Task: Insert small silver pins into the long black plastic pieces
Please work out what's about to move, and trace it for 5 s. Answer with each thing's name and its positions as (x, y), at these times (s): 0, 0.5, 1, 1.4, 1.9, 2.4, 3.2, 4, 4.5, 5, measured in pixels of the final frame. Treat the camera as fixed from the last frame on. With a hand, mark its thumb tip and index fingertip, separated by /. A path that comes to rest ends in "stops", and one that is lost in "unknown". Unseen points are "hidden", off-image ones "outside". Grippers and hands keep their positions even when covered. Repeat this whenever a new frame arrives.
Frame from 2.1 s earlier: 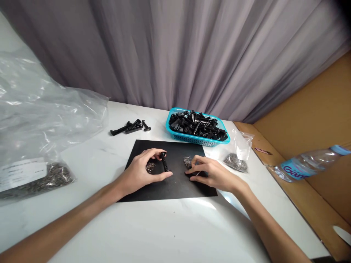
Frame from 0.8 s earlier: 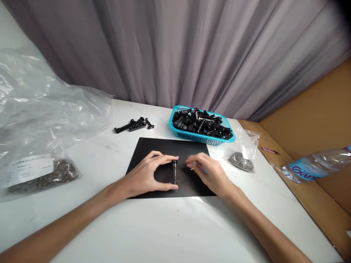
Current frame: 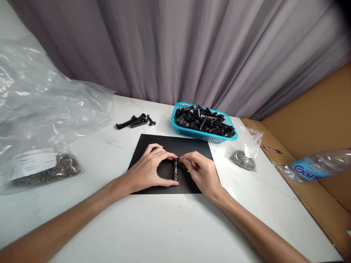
long black plastic piece: (175, 169) (175, 170) (175, 171) (176, 171) (176, 170) (176, 172) (176, 172) (176, 172) (174, 163) (169, 152)
small flat metal tool: (188, 170) (187, 170) (186, 171) (185, 171) hidden hidden hidden (183, 161) stops
left hand: (177, 185)/(176, 159) (177, 185)/(176, 159) (177, 184)/(176, 160) (178, 184)/(176, 160) (179, 185)/(177, 159) (177, 188)/(177, 162) (178, 188)/(178, 163) (177, 187)/(177, 162) (176, 174)/(179, 156) (175, 165)/(176, 165)
right hand: (184, 160)/(180, 162) (180, 160)/(179, 161) (179, 161)/(178, 162) (181, 161)/(175, 162) (181, 160)/(176, 161) (180, 160)/(180, 159) (199, 146)/(186, 150) (189, 155)/(184, 159) (192, 154)/(185, 161) (191, 160)/(185, 164)

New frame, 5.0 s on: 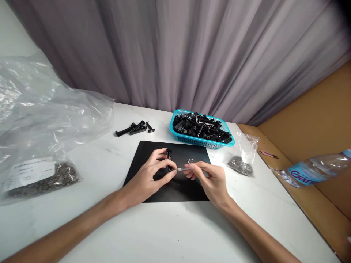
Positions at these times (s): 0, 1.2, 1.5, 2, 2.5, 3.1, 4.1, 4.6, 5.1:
long black plastic piece: (169, 159) (177, 174) (177, 177) stops
left hand: (175, 173)/(176, 172) (180, 188)/(177, 156) (181, 191)/(178, 159) (181, 192)/(179, 161) (182, 191)/(179, 161) (183, 192)/(179, 162) (184, 191)/(182, 167) stops
right hand: (190, 167)/(185, 171) (190, 164)/(188, 168) (185, 166)/(181, 167) (183, 168)/(181, 170) (182, 169)/(179, 171) (187, 165)/(183, 166) (186, 159)/(187, 160) (205, 154)/(198, 162) (185, 180)/(179, 172)

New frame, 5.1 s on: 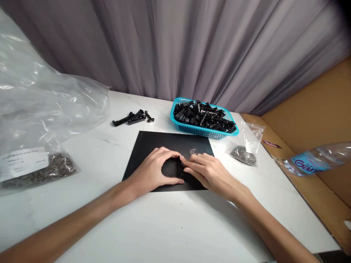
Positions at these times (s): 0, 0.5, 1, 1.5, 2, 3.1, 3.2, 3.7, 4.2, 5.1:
long black plastic piece: (180, 168) (181, 167) (182, 167) (182, 167) (181, 167) (181, 167) (181, 167) (182, 167) (178, 163) (218, 123)
left hand: (184, 181)/(181, 158) (184, 181)/(182, 157) (184, 182)/(183, 156) (184, 182)/(183, 156) (184, 181)/(183, 156) (184, 181)/(183, 157) (184, 182)/(183, 156) (184, 183)/(183, 157) (181, 174)/(178, 153) (129, 130)/(130, 122)
right hand: (186, 169)/(179, 162) (188, 157)/(184, 158) (183, 159)/(188, 160) (194, 144)/(191, 153) (197, 151)/(196, 155) (195, 153)/(191, 155) (194, 154)/(191, 156) (194, 153)/(190, 156) (189, 156)/(188, 161) (212, 116)/(208, 119)

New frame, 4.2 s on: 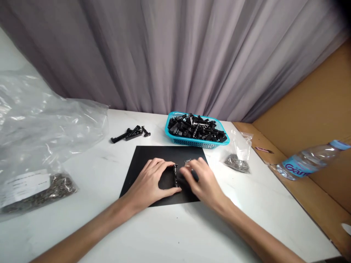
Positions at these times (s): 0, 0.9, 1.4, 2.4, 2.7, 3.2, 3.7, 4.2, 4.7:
long black plastic piece: (175, 176) (210, 135) hidden hidden hidden hidden hidden hidden hidden
long black plastic piece: (146, 131) (146, 131) (146, 131) (149, 133) (150, 133) (155, 137) (152, 144) (163, 153) (167, 167)
left hand: (178, 187)/(175, 166) (129, 147)/(130, 139) (132, 147)/(131, 136) unknown
right hand: (184, 169)/(184, 174) (204, 130)/(201, 132) (196, 156)/(195, 162) (200, 168)/(196, 168) (206, 175)/(195, 164) (203, 172)/(200, 174) (205, 162)/(199, 162) (195, 163)/(191, 165) (184, 174)/(184, 176)

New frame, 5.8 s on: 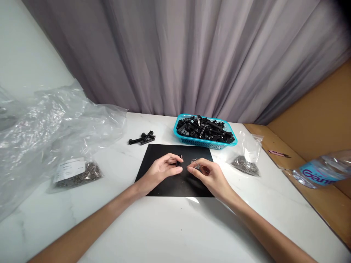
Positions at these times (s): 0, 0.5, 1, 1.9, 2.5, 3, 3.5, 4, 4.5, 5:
long black plastic piece: (179, 161) (181, 168) (182, 171) (186, 178) stops
small flat metal tool: hidden hidden hidden hidden hidden hidden (204, 174) (205, 176) (205, 179) (204, 183)
left hand: (182, 168)/(182, 162) (185, 182)/(183, 156) (186, 186)/(184, 159) (187, 192)/(187, 162) (188, 191)/(187, 164) (187, 191)/(187, 164) (188, 191)/(186, 164) (188, 191)/(186, 164) (188, 191)/(187, 164) (186, 189)/(189, 163)
right hand: (190, 167)/(189, 171) (189, 168)/(189, 171) (191, 166)/(190, 168) (191, 171)/(190, 170) (191, 167)/(190, 167) (192, 167)/(192, 168) (192, 168)/(192, 169) (193, 170)/(193, 170) (193, 169)/(191, 171) (199, 168)/(188, 171)

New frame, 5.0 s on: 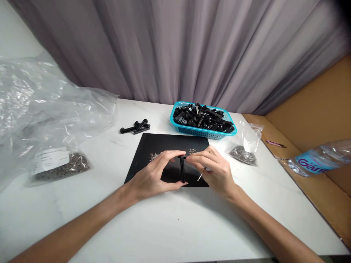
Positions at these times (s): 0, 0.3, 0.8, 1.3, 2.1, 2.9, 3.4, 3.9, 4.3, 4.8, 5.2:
long black plastic piece: (183, 169) (182, 169) (183, 170) (184, 171) (183, 172) (182, 167) (182, 171) (179, 160) (173, 152) (173, 152) (174, 156)
left hand: (182, 180)/(185, 154) (183, 181)/(185, 154) (183, 182)/(186, 155) (185, 182)/(189, 157) (184, 181)/(189, 157) (184, 182)/(183, 155) (184, 183)/(186, 160) (182, 171)/(180, 149) (177, 162)/(173, 142) (178, 163)/(173, 142) (179, 167)/(175, 144)
right hand: (196, 159)/(185, 162) (195, 159)/(187, 163) (193, 161)/(186, 163) (192, 162)/(186, 163) (190, 161)/(186, 164) (185, 153)/(185, 156) (182, 162)/(188, 162) (189, 159)/(186, 161) (180, 174)/(179, 170) (186, 164)/(183, 166) (187, 168)/(186, 171)

